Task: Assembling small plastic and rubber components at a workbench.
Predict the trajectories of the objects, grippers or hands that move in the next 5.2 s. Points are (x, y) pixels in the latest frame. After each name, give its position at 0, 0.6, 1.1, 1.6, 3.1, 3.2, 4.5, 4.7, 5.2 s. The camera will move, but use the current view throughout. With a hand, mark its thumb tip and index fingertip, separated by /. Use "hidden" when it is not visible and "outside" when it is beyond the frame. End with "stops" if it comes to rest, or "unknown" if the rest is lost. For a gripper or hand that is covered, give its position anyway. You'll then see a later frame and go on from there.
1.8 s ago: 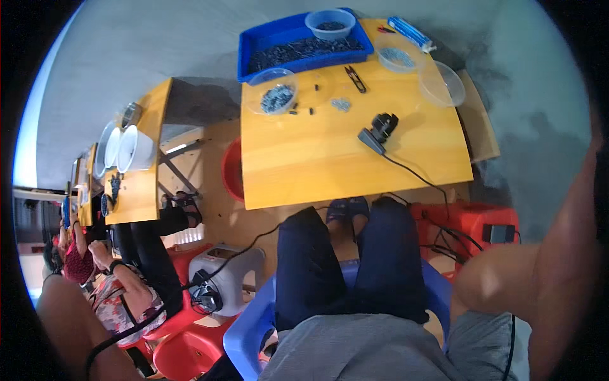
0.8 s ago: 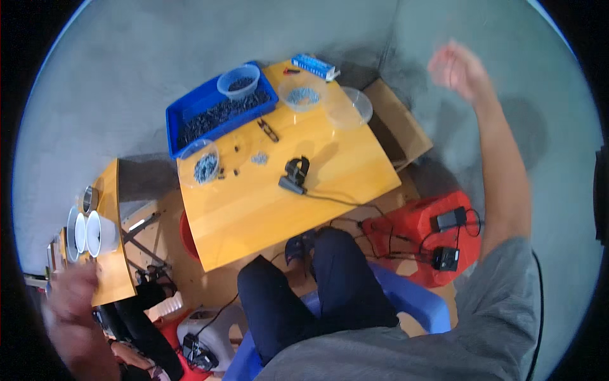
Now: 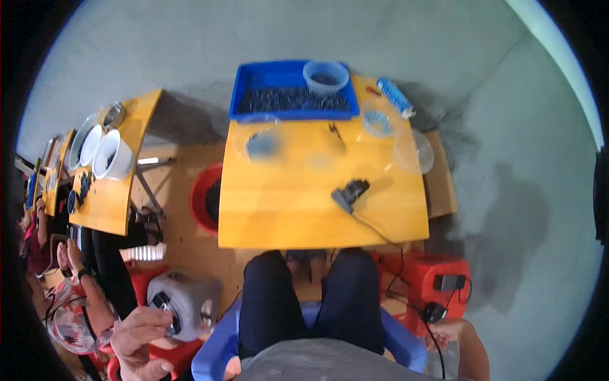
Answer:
black wired camera with strap: (349, 195) (349, 195) (349, 195) (349, 195) (349, 195) (349, 195) (349, 195) (349, 195) (341, 213)
left hand: (174, 371)/(163, 337) (260, 319)/(263, 304) (262, 313)/(263, 300) (260, 303)/(261, 295) (256, 294)/(256, 292) (257, 294)/(256, 292) (266, 286)/(264, 282) (269, 278)/(267, 271) (301, 252)/(292, 229)
right hand: (429, 327)/(429, 342) (385, 348)/(389, 339) (414, 306)/(411, 315) (418, 316)/(411, 326) (441, 324)/(447, 320) (434, 325)/(442, 322) (413, 313)/(422, 315) (382, 225)/(385, 208) (352, 200)/(350, 198)

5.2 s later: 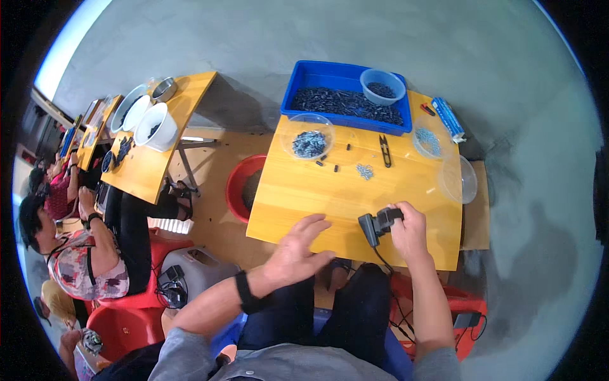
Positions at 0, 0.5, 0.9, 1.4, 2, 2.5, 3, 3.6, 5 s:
black wired camera with strap: (378, 225) (352, 250) (354, 249) (345, 242) (357, 245) (365, 253) (385, 237) (396, 242) (398, 182)
left hand: (329, 255)/(325, 229) (353, 264)/(351, 240) (359, 266)/(353, 244) (359, 256)/(349, 236) (359, 257)/(347, 243) (353, 243)/(362, 243) (392, 250)/(390, 242) (401, 256)/(399, 248) (376, 199)/(390, 210)
right hand: (392, 214)/(390, 211) (363, 245)/(366, 243) (364, 251)/(372, 247) (371, 257)/(359, 251) (364, 256)/(358, 247) (369, 241)/(365, 233) (396, 226)/(394, 210) (382, 231)/(397, 195) (369, 163)/(411, 127)

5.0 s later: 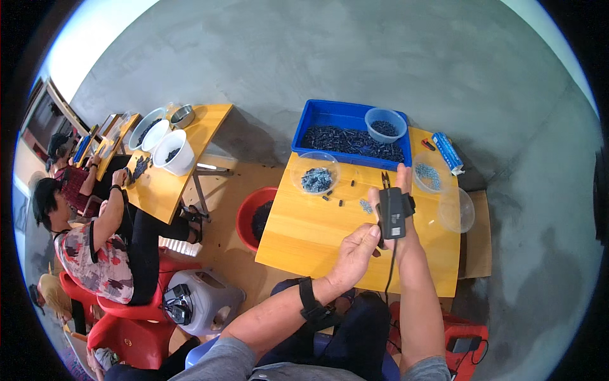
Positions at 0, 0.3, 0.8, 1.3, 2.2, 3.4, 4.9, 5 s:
black wired camera with strap: (393, 212) (402, 221) (393, 224) (416, 261) (365, 284) (367, 284) hidden hidden
left hand: (373, 228)/(386, 238) (375, 238)/(389, 246) (372, 238)/(387, 247) (383, 269)/(388, 279) (340, 275)/(346, 273) (366, 297)/(372, 273) (240, 330)/(238, 322) (250, 325)/(247, 315)
right hand: (368, 195)/(405, 162) (368, 196)/(400, 173) (363, 191)/(408, 168) (372, 193)/(370, 194) (342, 235)/(345, 235) (343, 203)/(344, 211) (393, 370)/(404, 372) (387, 380)/outside

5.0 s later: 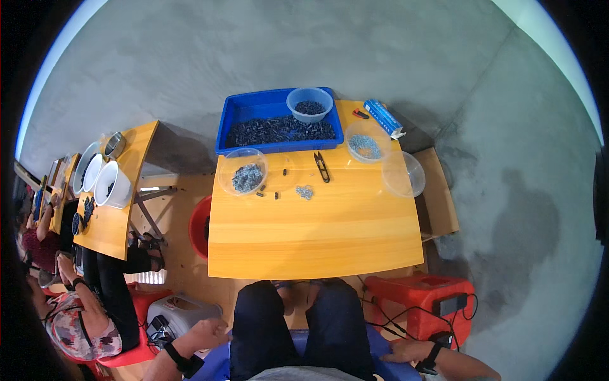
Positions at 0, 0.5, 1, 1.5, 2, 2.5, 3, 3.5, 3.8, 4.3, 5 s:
black thread snips: (322, 168) (322, 168) (322, 168) (322, 168) (328, 165) (360, 181) (349, 177) stops
blue plastic armchair: (299, 349) (297, 342) (217, 357) (197, 343) (197, 343) (197, 343) (197, 343) hidden hidden hidden hidden
left hand: (228, 340)/(223, 331) (237, 281)/(234, 258) (256, 302)/(249, 270) (260, 299)/(250, 263) (266, 292)/(258, 262) (269, 290)/(257, 266) (239, 208)/(228, 205) (231, 196)/(224, 193) (224, 191)/(224, 192) (242, 228)/(239, 223) (264, 225)/(254, 214)
right hand: (382, 359)/(395, 358) (384, 361)/(396, 358) (398, 353)/(402, 344) (374, 293)/(380, 291) (329, 179)/(340, 177) (357, 194)/(368, 194) (331, 202)/(336, 197) (304, 213)/(309, 210) (308, 201)/(309, 197) (295, 173)/(297, 169) (286, 148)/(289, 149)

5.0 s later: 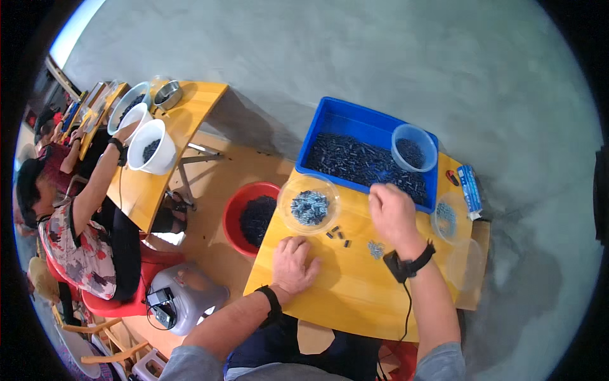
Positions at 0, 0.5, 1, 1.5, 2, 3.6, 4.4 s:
clear bowl of black parts: (413, 149) (413, 149) (408, 146) (407, 147) (407, 154) (473, 198) (430, 317)
left hand: (315, 260)/(309, 245) (314, 260)/(307, 235) (319, 260)/(312, 234) (319, 259)/(311, 234) (320, 259)/(310, 234) (315, 255)/(308, 230) (312, 253)/(306, 229)
right hand: (375, 197)/(376, 198) (425, 170)/(426, 176) (418, 165)/(416, 166) (424, 164)/(425, 164) (425, 169)/(426, 168) (488, 220)/(486, 221) (445, 327)/(445, 326)

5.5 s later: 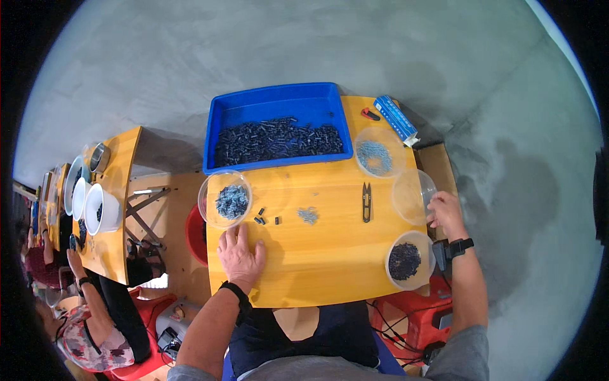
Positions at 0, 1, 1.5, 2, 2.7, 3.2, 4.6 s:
empty clear plastic bowl: (415, 196) (407, 202) (407, 202) (404, 195) (394, 183) (394, 183) hidden
clear bowl of light blue parts: (378, 153) (379, 155) (377, 133) stops
right hand: (432, 202)/(431, 200) (404, 155)/(407, 155) (401, 144)/(402, 149) (419, 181)/(419, 186) (428, 216)/(429, 216) (403, 239)/(406, 233) (289, 136)/(295, 138)

